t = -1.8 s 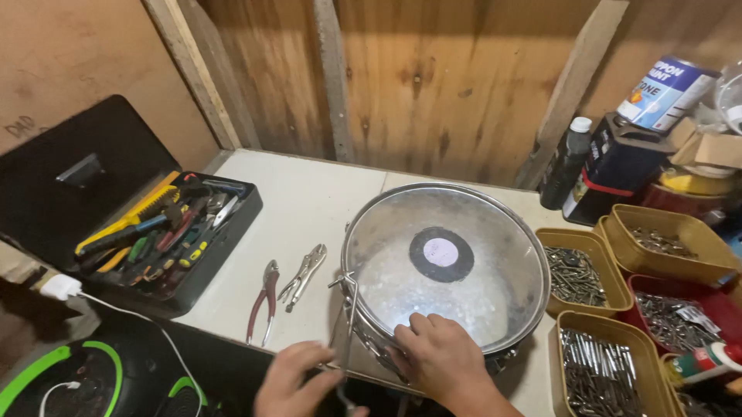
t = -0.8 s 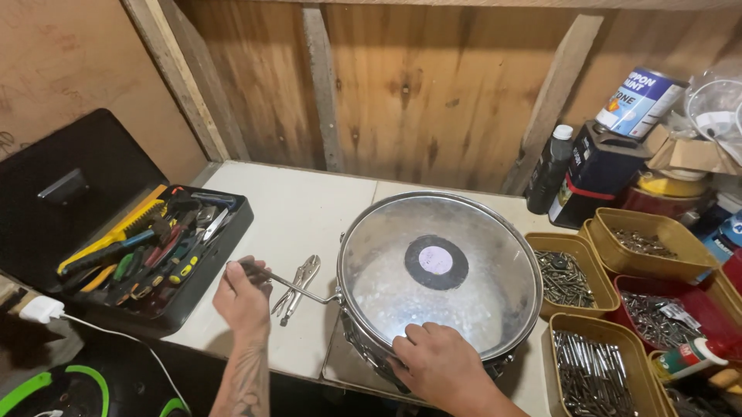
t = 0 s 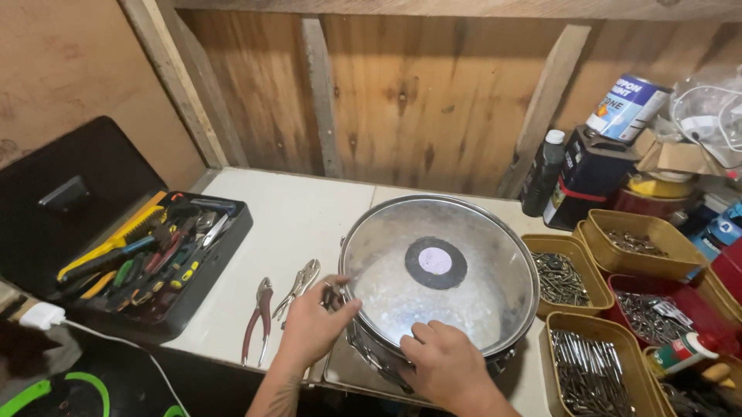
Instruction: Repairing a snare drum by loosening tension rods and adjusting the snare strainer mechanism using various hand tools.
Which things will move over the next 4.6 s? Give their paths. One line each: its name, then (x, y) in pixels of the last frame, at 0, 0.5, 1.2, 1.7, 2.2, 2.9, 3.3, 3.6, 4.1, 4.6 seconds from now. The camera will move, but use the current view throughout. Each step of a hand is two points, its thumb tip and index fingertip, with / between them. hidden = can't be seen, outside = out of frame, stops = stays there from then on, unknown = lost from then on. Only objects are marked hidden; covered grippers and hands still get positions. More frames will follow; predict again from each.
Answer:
chrome snare drum: (438, 286) (432, 275) (437, 268) stops
steel offset ring wrench: (330, 298) (357, 321) (393, 353) (302, 371) (300, 371) (301, 371) (299, 371) (301, 370) (303, 361) (305, 356)
small T-shaped drum key: (344, 294) hidden hidden (317, 363) (318, 359) (319, 360) (320, 359) (322, 358) (323, 353) (324, 351)
left hand: (358, 305)/(353, 284) (434, 365)/(427, 363) (412, 352)/(411, 349) (317, 329)/(318, 340) (319, 330)/(319, 339) (320, 330)/(320, 341) (320, 331)/(318, 342) (320, 334)/(322, 340) (324, 332)/(326, 338) (325, 330)/(326, 336)
right hand: (397, 361)/(416, 354) (507, 293)/(500, 283) (516, 285)/(517, 274) (423, 277)/(429, 266) (421, 280)/(429, 267) (420, 281)/(428, 267) (421, 281)/(428, 266) (423, 282)/(431, 267) (447, 259)/(423, 224) (431, 251)/(423, 221)

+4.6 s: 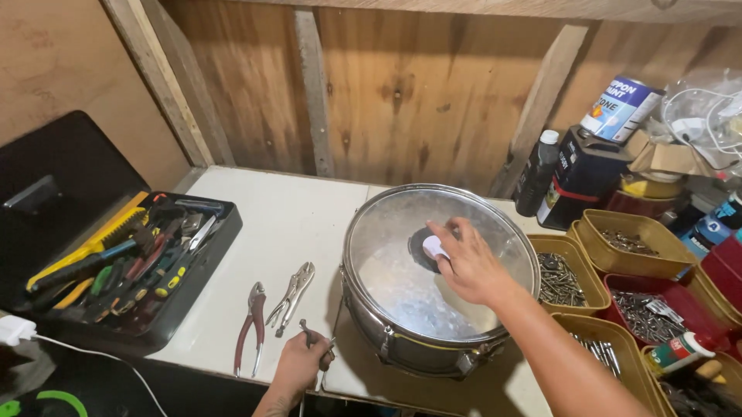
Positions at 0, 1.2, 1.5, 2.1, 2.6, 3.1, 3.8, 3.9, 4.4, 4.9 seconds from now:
steel offset ring wrench: (306, 367) (310, 374) (342, 338) (388, 310) (345, 349) (449, 354) (440, 354) (433, 350) (403, 374) (363, 383)
small T-shaped drum key: (325, 361) (332, 345) (375, 325) hidden hidden (388, 323) (388, 323) (388, 323) (385, 325) (371, 316)
left hand: (326, 340)/(328, 346) (333, 343)/(333, 336) (377, 337)/(380, 325) (399, 319)/(387, 318) (437, 334)/(439, 333) outside/(482, 405) outside outside/(498, 411) outside outside/(361, 408)
right hand: (438, 257)/(430, 226) (442, 276)/(433, 257) (441, 277)/(433, 258) (441, 278)/(434, 263) (442, 280)/(435, 264) (442, 279)/(436, 263) (441, 279)/(436, 264) (440, 280)/(436, 265) (441, 281)/(435, 265) (422, 296)/(432, 263)

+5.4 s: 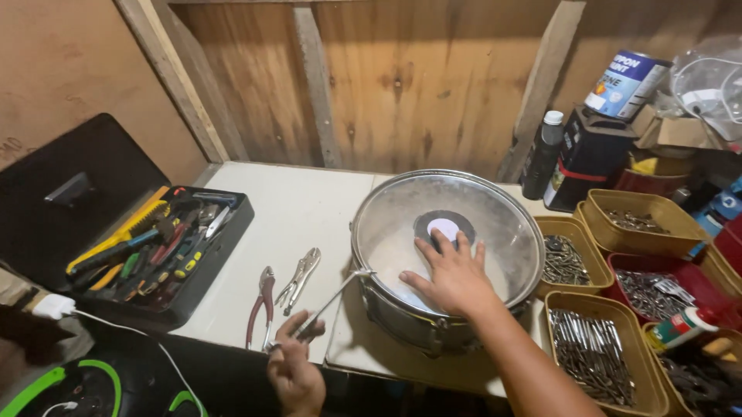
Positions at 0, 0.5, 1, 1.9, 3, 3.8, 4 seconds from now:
steel offset ring wrench: (317, 313) (301, 262) (317, 225) (431, 212) (410, 249) (356, 227) (352, 223)
small T-shaped drum key: (363, 272) (350, 245) (344, 248) hidden (353, 243) hidden hidden
left hand: (288, 339)/(306, 316) (251, 277)/(288, 266) (293, 199)/(302, 205) (425, 229)/(426, 220) (459, 268)/(426, 255) (362, 239)/(354, 239) (354, 242)/(345, 235)
right hand: (400, 273)/(417, 240) (390, 260)/(405, 240) (391, 262)/(408, 241) (398, 274)/(413, 264) (391, 273)/(402, 243) (390, 264)/(401, 241) (388, 265)/(401, 242)

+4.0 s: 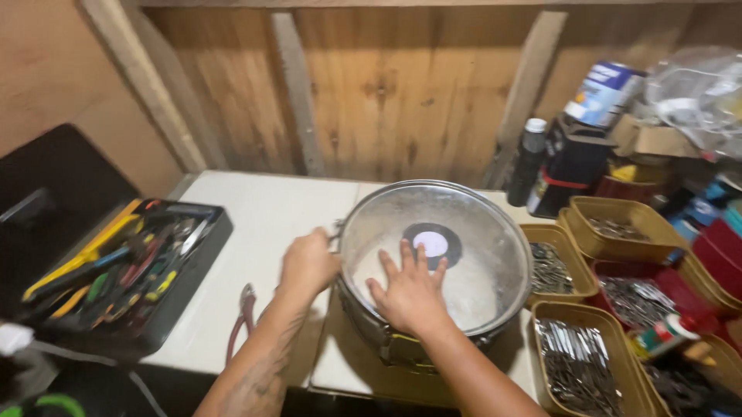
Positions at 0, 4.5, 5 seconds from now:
steel offset ring wrench: (332, 236) (271, 317) (271, 317)

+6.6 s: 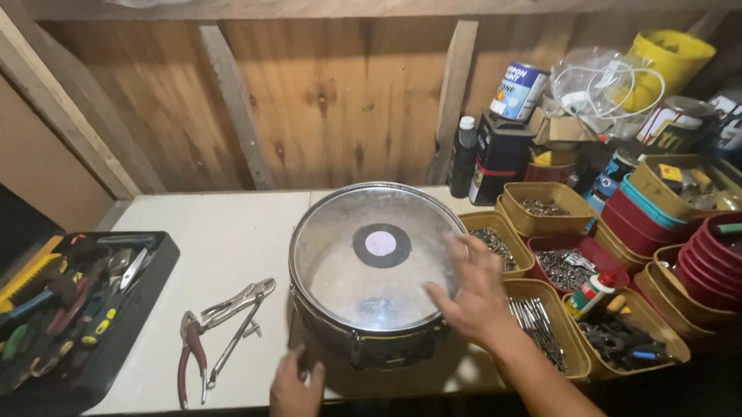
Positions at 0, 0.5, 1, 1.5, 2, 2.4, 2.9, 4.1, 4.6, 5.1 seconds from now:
chrome snare drum: (380, 272) (377, 270) (377, 274) (377, 285) (379, 290) (380, 288) (373, 288) (358, 213) (376, 210) (385, 235)
left hand: (320, 364)/(303, 346) (371, 352)/(350, 349) (361, 335)/(357, 344) (364, 345)/(358, 359) (366, 345)/(358, 361) (369, 343)/(360, 358) (350, 315)/(343, 329) (287, 289)/(259, 251) (290, 248)/(278, 235) (292, 245)/(284, 241)
right hand: (426, 285)/(443, 234) (386, 245)/(377, 211) (387, 241)/(377, 203) (379, 225)/(371, 193) (383, 233)/(371, 211) (386, 229)/(375, 210) (383, 303)/(366, 249) (453, 250)/(451, 235) (475, 248)/(473, 236) (491, 231)/(487, 226)

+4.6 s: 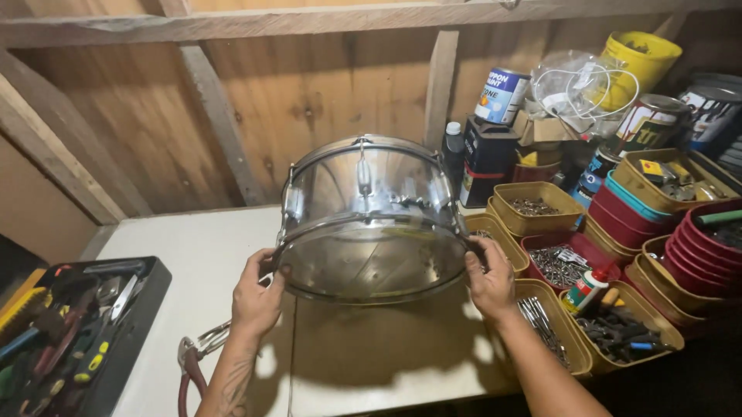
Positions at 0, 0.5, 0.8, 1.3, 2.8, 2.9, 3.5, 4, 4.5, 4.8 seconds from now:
chrome snare drum: (371, 220) (381, 244) (384, 269) (389, 294) (379, 264) stops
left hand: (287, 264)/(274, 251) (290, 261)/(281, 258) (284, 269)/(275, 275) (284, 269)/(279, 285) (386, 339)/(373, 314) (384, 339)/(372, 316) (362, 342)/(365, 320) (361, 346)/(358, 339) (392, 361)/(392, 384) (385, 366)/(386, 391)
right hand: (471, 251)/(468, 239) (485, 233)/(481, 228) (477, 215)/(478, 217) (445, 213)/(440, 205) (386, 335)/(386, 311) (383, 336)/(385, 309) (376, 334)/(381, 315) (383, 319)/(381, 318) (388, 322)/(384, 317) (390, 323)/(383, 317)

